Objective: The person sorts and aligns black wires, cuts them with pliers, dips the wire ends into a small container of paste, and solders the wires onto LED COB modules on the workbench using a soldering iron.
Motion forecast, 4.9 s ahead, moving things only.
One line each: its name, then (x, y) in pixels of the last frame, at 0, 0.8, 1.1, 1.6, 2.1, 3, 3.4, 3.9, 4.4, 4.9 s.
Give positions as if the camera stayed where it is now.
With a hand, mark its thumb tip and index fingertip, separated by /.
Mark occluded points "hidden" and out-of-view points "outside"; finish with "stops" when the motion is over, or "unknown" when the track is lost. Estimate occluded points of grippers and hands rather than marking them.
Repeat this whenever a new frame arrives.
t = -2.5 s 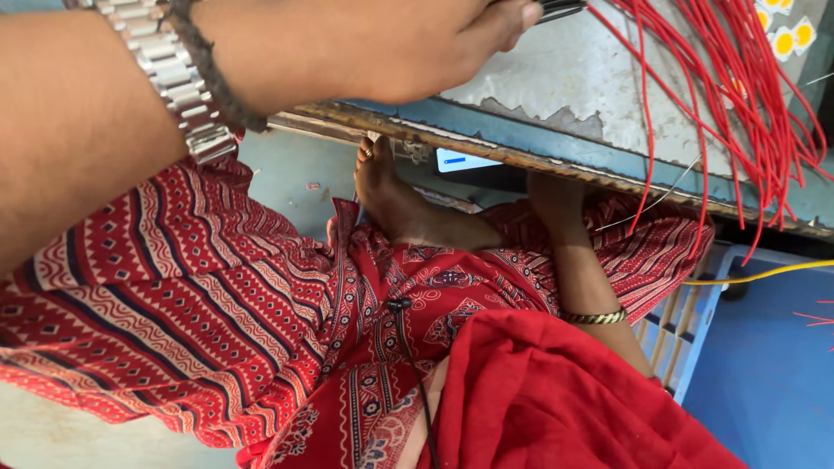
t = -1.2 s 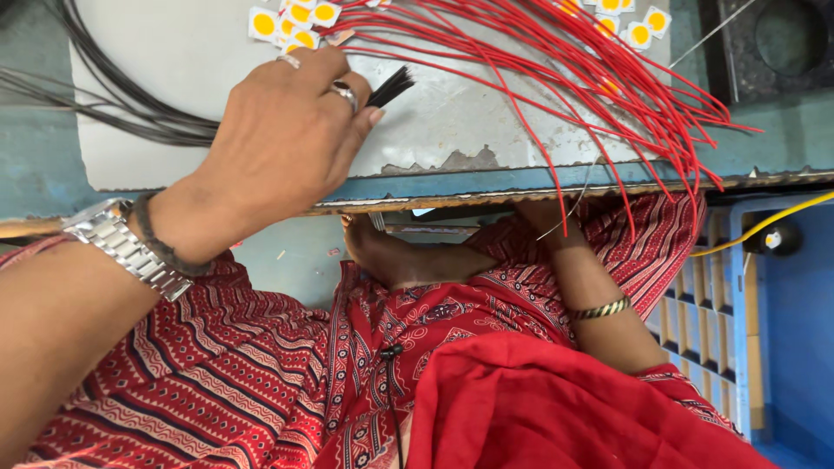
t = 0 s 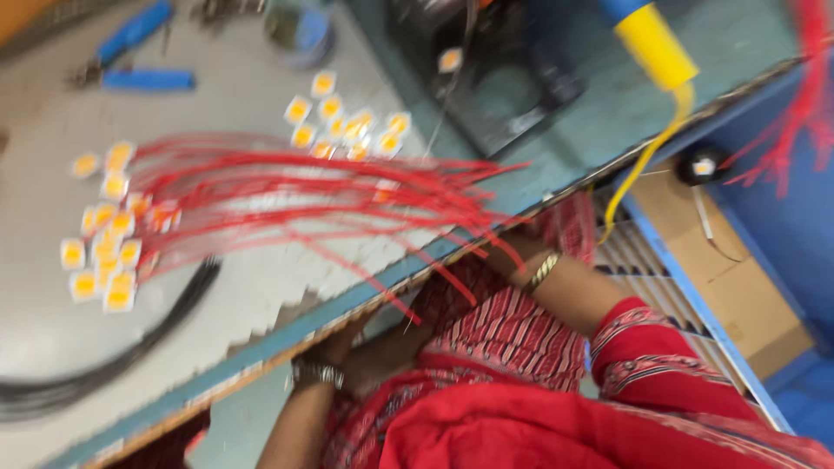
loose bunch of black wires: (59, 388) (59, 388) (59, 388) (59, 388) (59, 388) (62, 373) (73, 362) (24, 423) (70, 415) (79, 404)
left hand: (373, 305)/(365, 311) (355, 278)/(350, 282) (350, 271)/(343, 274) (382, 270)/(374, 271) (381, 354)/(388, 331) (227, 297)/(215, 294) (213, 268)/(208, 263) (171, 274)/(168, 262) (223, 298)/(237, 292) (222, 294)/(241, 316)
right hand: (424, 208)/(422, 195) (463, 173)/(460, 163) (477, 172)/(474, 164) (431, 200)/(425, 193) (431, 212)/(423, 206) (374, 387)/(354, 400) (363, 409)/(343, 426) (300, 383)/(269, 379) (243, 271)/(241, 200) (239, 268)/(225, 197)

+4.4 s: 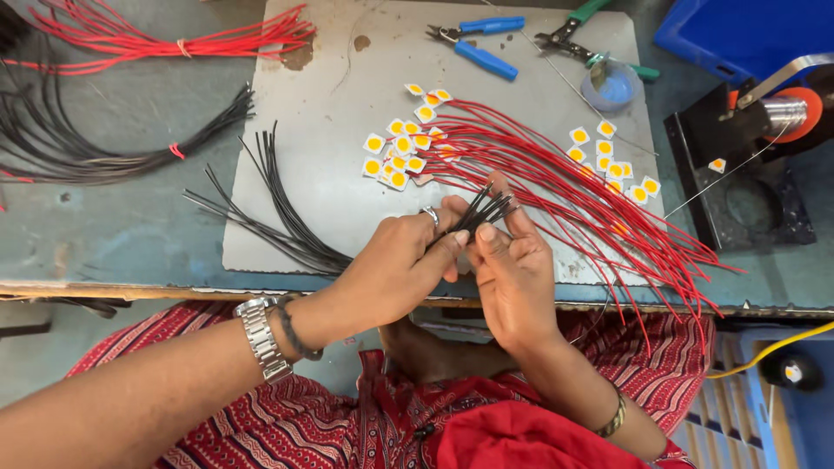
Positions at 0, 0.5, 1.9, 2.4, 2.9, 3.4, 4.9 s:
loose bunch of black wires: (319, 257) (316, 252) (313, 257) (310, 258) (308, 256) (311, 256) (248, 230)
small blue paste container: (609, 86) (609, 86) (609, 86) (609, 86) (609, 86) (609, 86) (685, 108)
left hand: (462, 238)/(458, 240) (458, 235)/(443, 260) (456, 247)/(450, 271) (453, 250)/(449, 268) (457, 237)/(455, 245) (469, 244)/(453, 263) (417, 221)/(407, 237)
right hand: (486, 227)/(493, 174) (470, 223)/(484, 165) (470, 234)/(485, 180) (466, 234)/(475, 184) (469, 225)/(475, 183) (479, 224)/(480, 192) (613, 149)/(736, 46)

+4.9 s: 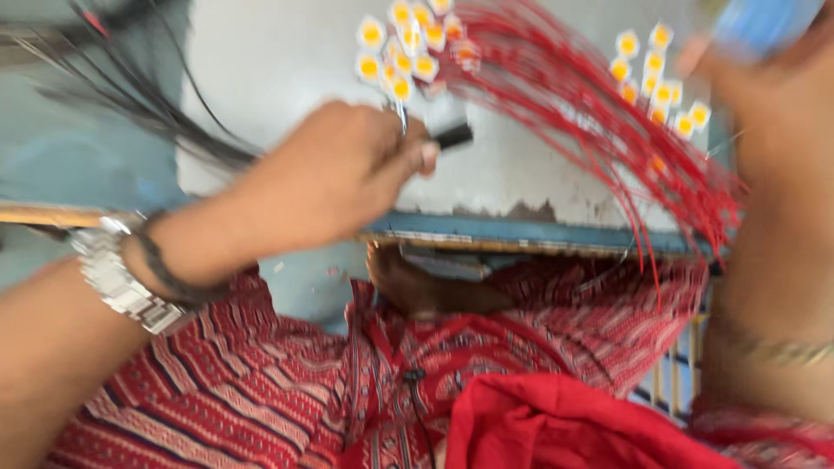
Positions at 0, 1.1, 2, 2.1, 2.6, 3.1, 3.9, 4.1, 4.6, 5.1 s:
loose bunch of black wires: (222, 152) (270, 163) (295, 168) (295, 171) (298, 170) (286, 162) (297, 157) (298, 158) (300, 157) (295, 152)
small blue paste container: (762, 23) (496, 142) (500, 154) (501, 155) (498, 152) (508, 136) (499, 153) stops
left hand: (428, 151)/(413, 169) (431, 163)/(414, 194) (460, 160)/(436, 199) (463, 157)/(441, 197) (465, 154)/(442, 192) (459, 153)/(440, 183) (463, 164)/(428, 181) (465, 165)/(434, 179) (468, 160)/(438, 177) (465, 156)/(431, 174)
right hand: (662, 73)/outside (471, 178)/(586, 82) (479, 185)/(612, 92) (479, 187)/(617, 95) (479, 187)/(616, 90) (483, 171)/(629, 77) (479, 190)/(623, 91) stops

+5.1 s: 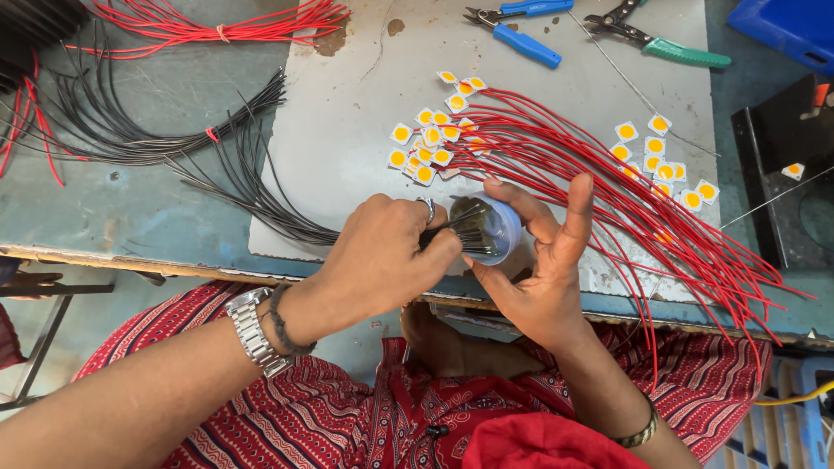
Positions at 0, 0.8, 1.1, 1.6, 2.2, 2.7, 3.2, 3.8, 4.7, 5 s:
left hand: (450, 234)/(423, 248) (448, 239)/(429, 240) (449, 238)/(428, 239) (456, 236)/(432, 235) (453, 247)/(425, 243) (453, 248)/(429, 242) (432, 239)/(410, 247) (426, 237)/(403, 246) (426, 229)/(399, 242) (425, 240)/(405, 247)
right hand: (471, 260)/(586, 177) (470, 259)/(588, 182) (465, 260)/(578, 190) (465, 262)/(571, 194) (464, 266)/(571, 198) (468, 263)/(590, 190) (474, 256)/(600, 191) (469, 259)/(597, 190) (473, 263)/(601, 195) (474, 260)/(604, 201)

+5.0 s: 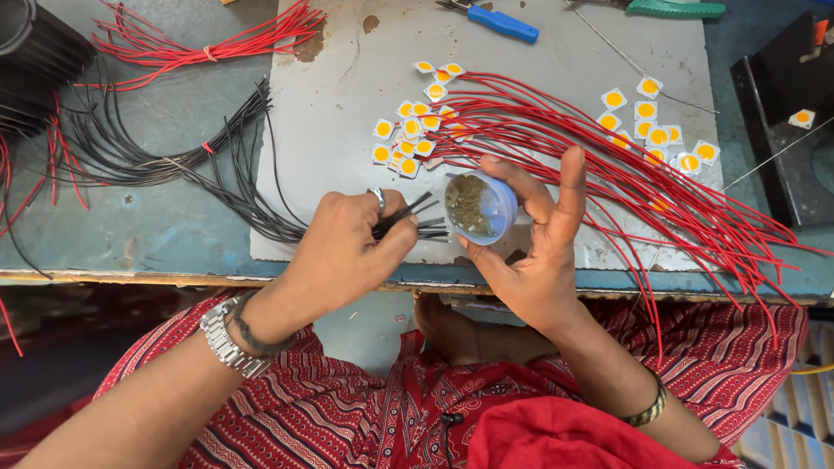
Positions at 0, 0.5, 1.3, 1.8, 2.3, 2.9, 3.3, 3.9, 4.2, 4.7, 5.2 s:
loose bunch of black wires: (280, 229) (284, 230) (277, 226) (275, 230) (281, 228) (287, 229) (283, 227) (284, 196) (284, 181) (290, 194) (302, 199)
small blue paste container: (480, 207) (492, 197) (488, 200) (485, 204) (475, 215) (474, 216) (485, 205) (501, 182) (502, 150) (473, 170) (473, 171)
left hand: (408, 222)/(390, 231) (417, 231)/(394, 239) (409, 225)/(395, 228) (401, 231)/(391, 234) (406, 233)/(390, 238) (414, 229)/(399, 233) (409, 225)/(387, 235) (419, 179)/(392, 188) (416, 178)/(400, 183) (417, 191)/(408, 197) (439, 184)/(408, 195)
right hand: (462, 239)/(577, 160) (470, 231)/(593, 151) (465, 234)/(583, 151) (463, 238)/(581, 154) (459, 243)/(575, 160) (461, 246)/(575, 160) (466, 238)/(589, 155) (485, 217)/(607, 121) (486, 193)/(607, 93) (464, 210)/(551, 105) (467, 208)/(560, 106)

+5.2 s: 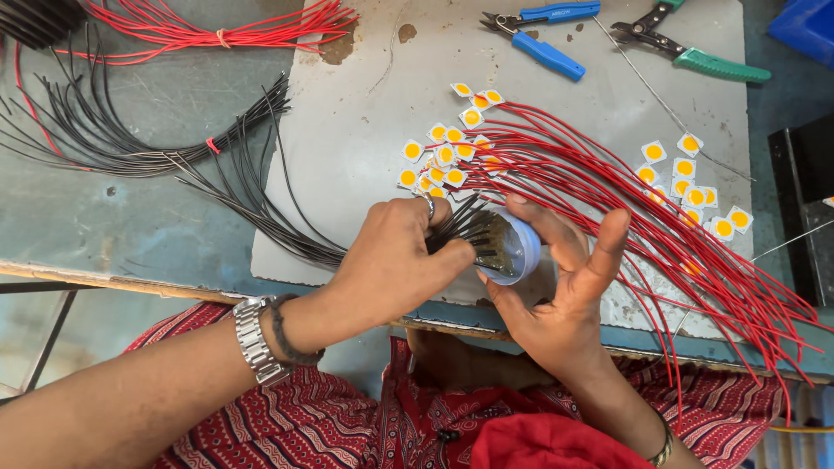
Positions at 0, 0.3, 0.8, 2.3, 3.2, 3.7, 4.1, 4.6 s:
small blue paste container: (504, 246) (505, 248) (518, 234) (514, 239) (507, 248) (505, 248) (518, 239) (514, 242)
right hand: (487, 272)/(621, 211) (488, 274)/(624, 214) (496, 266)/(639, 200) (490, 265)/(636, 201) (483, 273)/(631, 212) (485, 277)/(630, 211) (493, 268)/(643, 200) (490, 270)/(640, 206)

